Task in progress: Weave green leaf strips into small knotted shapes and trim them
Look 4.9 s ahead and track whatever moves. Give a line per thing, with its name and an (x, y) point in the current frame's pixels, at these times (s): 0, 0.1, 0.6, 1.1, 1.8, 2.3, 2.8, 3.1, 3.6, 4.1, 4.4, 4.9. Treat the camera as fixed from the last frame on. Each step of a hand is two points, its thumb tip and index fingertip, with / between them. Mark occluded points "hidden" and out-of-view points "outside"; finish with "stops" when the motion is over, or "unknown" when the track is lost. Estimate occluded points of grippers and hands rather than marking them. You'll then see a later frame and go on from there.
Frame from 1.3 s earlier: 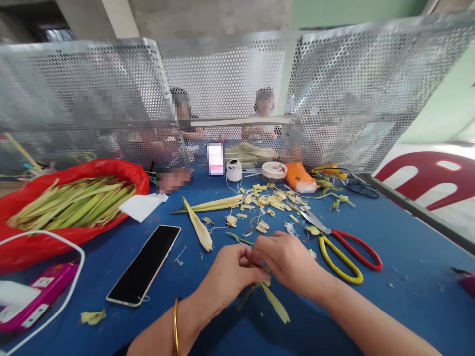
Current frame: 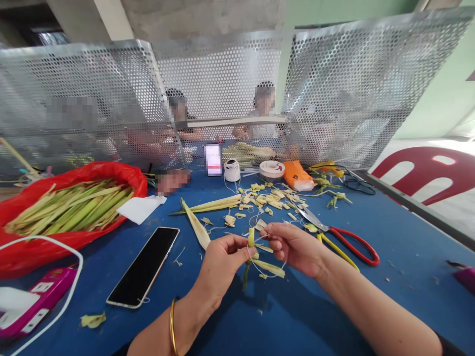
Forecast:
woven green leaf figure: (251, 256) (250, 254) (245, 250) (247, 250) (246, 249) (243, 246) (249, 252) (253, 257) (252, 247) (251, 249) (258, 264) (267, 269)
short white string: (260, 269) (260, 267) (256, 245) (258, 244) (256, 238) (254, 239) (254, 246) hidden hidden hidden hidden hidden
left hand: (258, 251)/(255, 247) (258, 249)/(254, 246) (252, 239)/(248, 234) (255, 240)/(250, 238) (253, 237)/(249, 235) (247, 234)/(244, 232) (255, 239)/(252, 241) (261, 244)/(257, 248) (259, 246)/(253, 239) (258, 248)/(254, 243) (263, 269)/(264, 263) (271, 276)/(279, 259)
right hand: (262, 230)/(263, 234) (262, 228)/(264, 233) (261, 235)/(268, 239) (271, 248)/(272, 248) (273, 229)/(275, 231) (262, 242)/(265, 253) (263, 227)/(269, 247) (252, 234)/(257, 243) (255, 233)/(258, 242) (263, 242)/(259, 252) (263, 245)/(259, 254) (261, 252)/(265, 258)

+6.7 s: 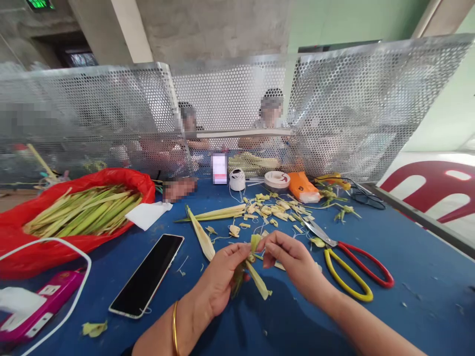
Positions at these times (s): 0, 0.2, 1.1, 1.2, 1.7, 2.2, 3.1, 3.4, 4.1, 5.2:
woven green leaf figure: (249, 261) (249, 260) (245, 256) (247, 256) (252, 261) (250, 259) (249, 259) (249, 257) (262, 267) (263, 275)
left hand: (256, 245)/(255, 253) (257, 252)/(258, 250) (250, 245)/(247, 239) (252, 247)/(248, 241) (257, 251)/(253, 245) (256, 250)/(253, 245) (253, 249)/(250, 244) (250, 247)/(250, 241) (258, 249)/(266, 256) (266, 278)/(259, 262)
right hand: (264, 242)/(262, 254) (266, 239)/(265, 252) (276, 238)/(272, 243) (274, 236)/(269, 239) (261, 253)/(263, 259) (261, 246)/(265, 251) (265, 262)/(260, 260) (266, 270)/(261, 271) (262, 249)/(273, 262) (259, 263)/(265, 273)

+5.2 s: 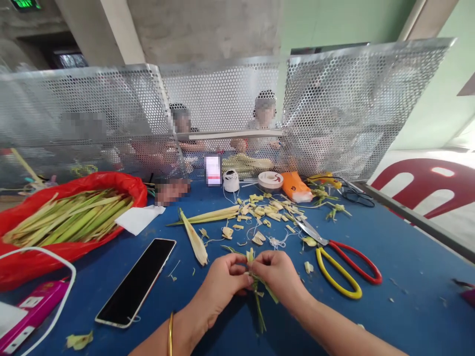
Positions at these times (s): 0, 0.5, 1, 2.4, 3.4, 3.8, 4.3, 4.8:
woven green leaf figure: (255, 277) (253, 273) (255, 274) (260, 287) (256, 286) (258, 285) (258, 284) (257, 288)
short white string: hidden hidden hidden (262, 278) (263, 276) (261, 272) (258, 269) (256, 271)
left hand: (257, 280)/(251, 264) (258, 278)/(251, 259) (261, 279)/(260, 259) (262, 289)/(265, 269) (248, 273)/(254, 276) (250, 275)/(257, 278) (253, 273)/(256, 275) (256, 265)/(255, 271)
right hand: (251, 264)/(257, 274) (251, 263)/(256, 271) (257, 262)/(256, 266) (264, 271)/(268, 277) (276, 278)/(275, 282) (266, 263)/(269, 266) (262, 266)/(265, 273) (259, 273)/(264, 281)

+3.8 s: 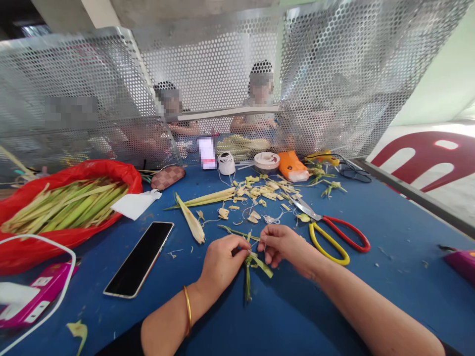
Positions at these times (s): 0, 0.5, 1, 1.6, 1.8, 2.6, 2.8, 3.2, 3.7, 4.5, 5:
short white string: (255, 247) (251, 245) (250, 247) (249, 251) (248, 253) (243, 239) (245, 238) (247, 241) (246, 240) (246, 242) (248, 246)
left hand: (244, 251)/(251, 253) (247, 249)/(250, 250) (249, 242)/(249, 247) (251, 249)/(254, 253) (253, 254)/(254, 259) (251, 242)/(249, 245) (252, 242)/(248, 245) (251, 242)/(248, 245) (252, 243)/(249, 246) (254, 247)/(245, 246) (240, 249)/(247, 251)
right hand: (259, 239)/(261, 242) (255, 243)/(257, 248) (252, 248)/(257, 255) (244, 244)/(248, 247) (242, 244)/(245, 244) (252, 248)/(247, 247) (252, 245)/(251, 251) (255, 244)/(255, 249) (255, 242)/(257, 249) (257, 241)/(252, 240) (256, 243)/(248, 240)

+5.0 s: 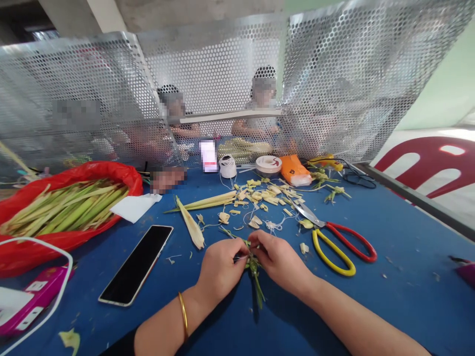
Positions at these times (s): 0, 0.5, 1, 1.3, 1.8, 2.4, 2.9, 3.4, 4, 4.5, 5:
woven green leaf figure: (252, 264) (252, 266) (251, 263) (250, 264) (250, 265) (251, 270) (249, 273) stops
right hand: (257, 249)/(249, 246) (257, 251)/(246, 246) (260, 249)/(249, 241) (256, 247)/(254, 254) (267, 253)/(262, 262) (263, 250)/(265, 261) (250, 246)/(257, 259) (255, 254)/(262, 262) (254, 254)/(261, 262) (250, 248)/(255, 261) (245, 249)/(255, 262)

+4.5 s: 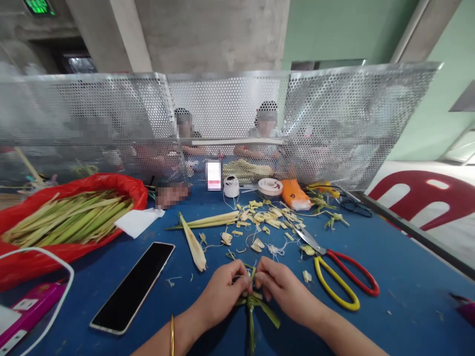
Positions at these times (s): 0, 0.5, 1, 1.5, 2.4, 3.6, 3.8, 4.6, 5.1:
woven green leaf figure: (251, 300) (251, 298) (254, 299) (253, 301) (253, 299) (255, 293) stops
left hand: (251, 277)/(249, 286) (252, 283)/(254, 284) (256, 285)/(257, 290) (256, 283)/(254, 285) (256, 284)/(254, 275) (248, 279)/(252, 281) (244, 276)/(250, 278) (251, 272)/(252, 278) (248, 270)/(249, 277)
right hand: (256, 271)/(260, 286) (252, 272)/(260, 286) (264, 262)/(256, 255) (259, 275)/(258, 284) (259, 275)/(258, 287) (261, 272)/(250, 268) (260, 275)/(250, 269) (261, 272)/(257, 277) (273, 273)/(268, 279)

